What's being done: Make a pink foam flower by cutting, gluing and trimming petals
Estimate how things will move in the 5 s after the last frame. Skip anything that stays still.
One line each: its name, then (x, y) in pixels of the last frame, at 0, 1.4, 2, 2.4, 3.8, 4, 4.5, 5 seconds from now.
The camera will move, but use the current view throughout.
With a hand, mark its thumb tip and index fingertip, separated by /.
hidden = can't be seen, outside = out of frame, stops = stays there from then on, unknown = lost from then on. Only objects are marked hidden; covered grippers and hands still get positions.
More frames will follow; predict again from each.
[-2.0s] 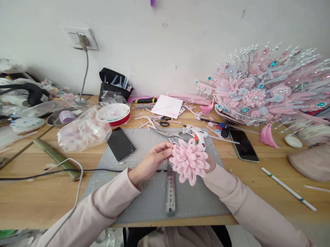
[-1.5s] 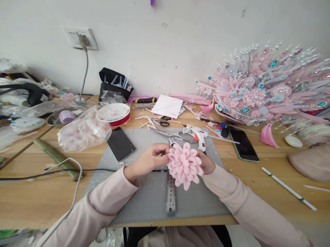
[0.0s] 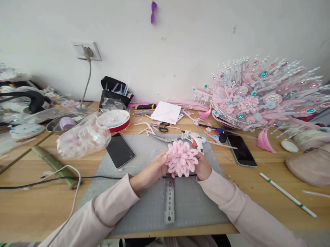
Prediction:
pink foam flower: (181, 158) hidden (160, 155) (173, 155) stops
small black-handled scissors: (160, 127) (159, 123) (186, 149) (192, 152) stops
right hand: (187, 160)/(184, 155) (155, 123)/(156, 120) (173, 156)/(179, 150) (178, 156)/(183, 150) (180, 155)/(187, 150) stops

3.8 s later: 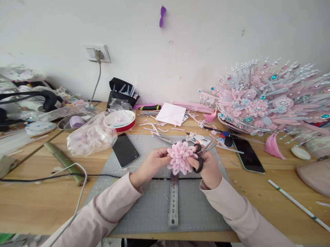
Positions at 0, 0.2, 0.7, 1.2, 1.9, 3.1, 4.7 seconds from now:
pink foam flower: (181, 157) (182, 157) (181, 155) (180, 156) (177, 165) (178, 160) (170, 152)
small black-handled scissors: (201, 154) (201, 155) (201, 154) (200, 155) (196, 157) (200, 153) (186, 166)
left hand: (178, 158)/(179, 159) (177, 156)/(181, 158) (176, 153)/(180, 152) (177, 154)/(178, 152) (175, 151)/(174, 158) (179, 157)/(183, 153) (169, 156)/(170, 149)
right hand: (186, 157)/(193, 152) (186, 158)/(193, 152) (184, 159)/(193, 151) (185, 159)/(192, 152) (181, 166)/(187, 155) (188, 154)/(192, 151) (178, 167)/(176, 173)

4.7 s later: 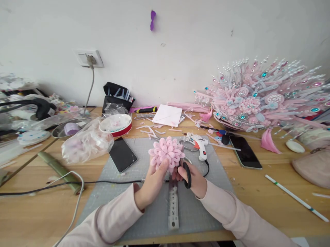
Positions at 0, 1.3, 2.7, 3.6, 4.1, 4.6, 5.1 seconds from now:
pink foam flower: (167, 154) (167, 156) (167, 155) (151, 142) (154, 144) stops
small black-handled scissors: (184, 167) (186, 167) (184, 165) (172, 163) stops
white hot glue gun: (199, 144) (199, 144) (199, 144) (199, 144) (200, 138) (201, 135) (201, 132)
left hand: (166, 158)/(167, 150) (165, 157)/(168, 153) (165, 155)/(168, 150) (150, 142)/(152, 137) (153, 144)/(155, 140) (154, 145)/(157, 140) (156, 145)/(157, 142)
right hand: (175, 168)/(174, 175) (183, 168)/(180, 174) (180, 163)/(182, 174) (188, 155)/(189, 154) (196, 146)/(199, 141) (197, 144)/(199, 142) (195, 145)/(197, 140)

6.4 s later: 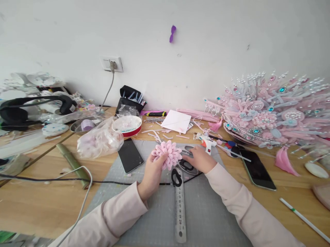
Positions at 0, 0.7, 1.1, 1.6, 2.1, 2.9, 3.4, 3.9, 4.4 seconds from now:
pink foam flower: (167, 154) (165, 153) (166, 153) (163, 152) (160, 145) (164, 145) (153, 139) stops
large silver shears: (185, 154) (185, 154) (183, 155) (182, 142) (195, 149) (198, 168) (201, 173) (198, 174) (197, 173)
left hand: (168, 152)/(167, 148) (165, 149)/(165, 147) (165, 149)/(166, 147) (162, 149)/(162, 145) (156, 146)/(158, 141) (153, 146)/(161, 140) (151, 137)/(151, 135) (154, 138)/(155, 137) (152, 138)/(153, 136)
right hand: (183, 156)/(188, 155) (188, 158)/(188, 153) (185, 166)/(187, 154) (183, 151)/(186, 150) (195, 151)/(183, 155) (199, 186)/(185, 169) (210, 190)/(194, 177) (206, 188)/(195, 181) (207, 189)/(196, 185)

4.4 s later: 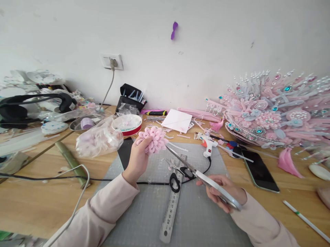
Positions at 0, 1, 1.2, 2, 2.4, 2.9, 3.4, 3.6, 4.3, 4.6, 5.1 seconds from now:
pink foam flower: (153, 139) (151, 137) (152, 138) (155, 140) (155, 140) (153, 139) (158, 136) (163, 142) (170, 152) stops
large silver shears: (199, 174) (198, 178) (198, 179) (195, 181) (195, 181) (194, 181) (203, 174) (207, 170) (201, 173) (202, 171) (203, 170)
left hand: (153, 137)/(154, 135) (152, 134)/(152, 133) (152, 134)/(152, 133) (155, 136)/(156, 136) (155, 137)/(157, 136) (153, 135)/(155, 134) (153, 135)/(154, 135) (161, 142)/(163, 140) (169, 150)/(170, 147) stops
right hand: (208, 191)/(197, 186) (213, 183)/(198, 197) (213, 188)/(196, 195) (205, 193)/(202, 203) (203, 192)/(202, 201) (202, 191)/(202, 201) (216, 183)/(200, 189) (219, 180)/(193, 176) (217, 208)/(194, 176) (223, 191)/(193, 178) (215, 195)/(195, 173)

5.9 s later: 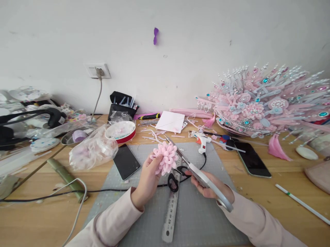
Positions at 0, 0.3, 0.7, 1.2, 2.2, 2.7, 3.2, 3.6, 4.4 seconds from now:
pink foam flower: (165, 157) (169, 159) (172, 161) (171, 161) (171, 161) (171, 161) (171, 162) (171, 161) (168, 160)
left hand: (164, 155)/(166, 151) (168, 156)/(169, 152) (170, 159)/(171, 155) (169, 157)/(171, 154) (169, 157)/(170, 155) (168, 158)/(170, 157) (168, 158)/(169, 157) (168, 158)/(168, 156) (167, 157)/(166, 154)
right hand: (204, 198)/(184, 175) (202, 196)/(185, 174) (199, 195)/(184, 175) (199, 192)/(184, 177) (203, 189)/(183, 177) (199, 198)/(182, 172) (192, 192)/(184, 174) (204, 187)/(185, 174) (205, 189)/(184, 175)

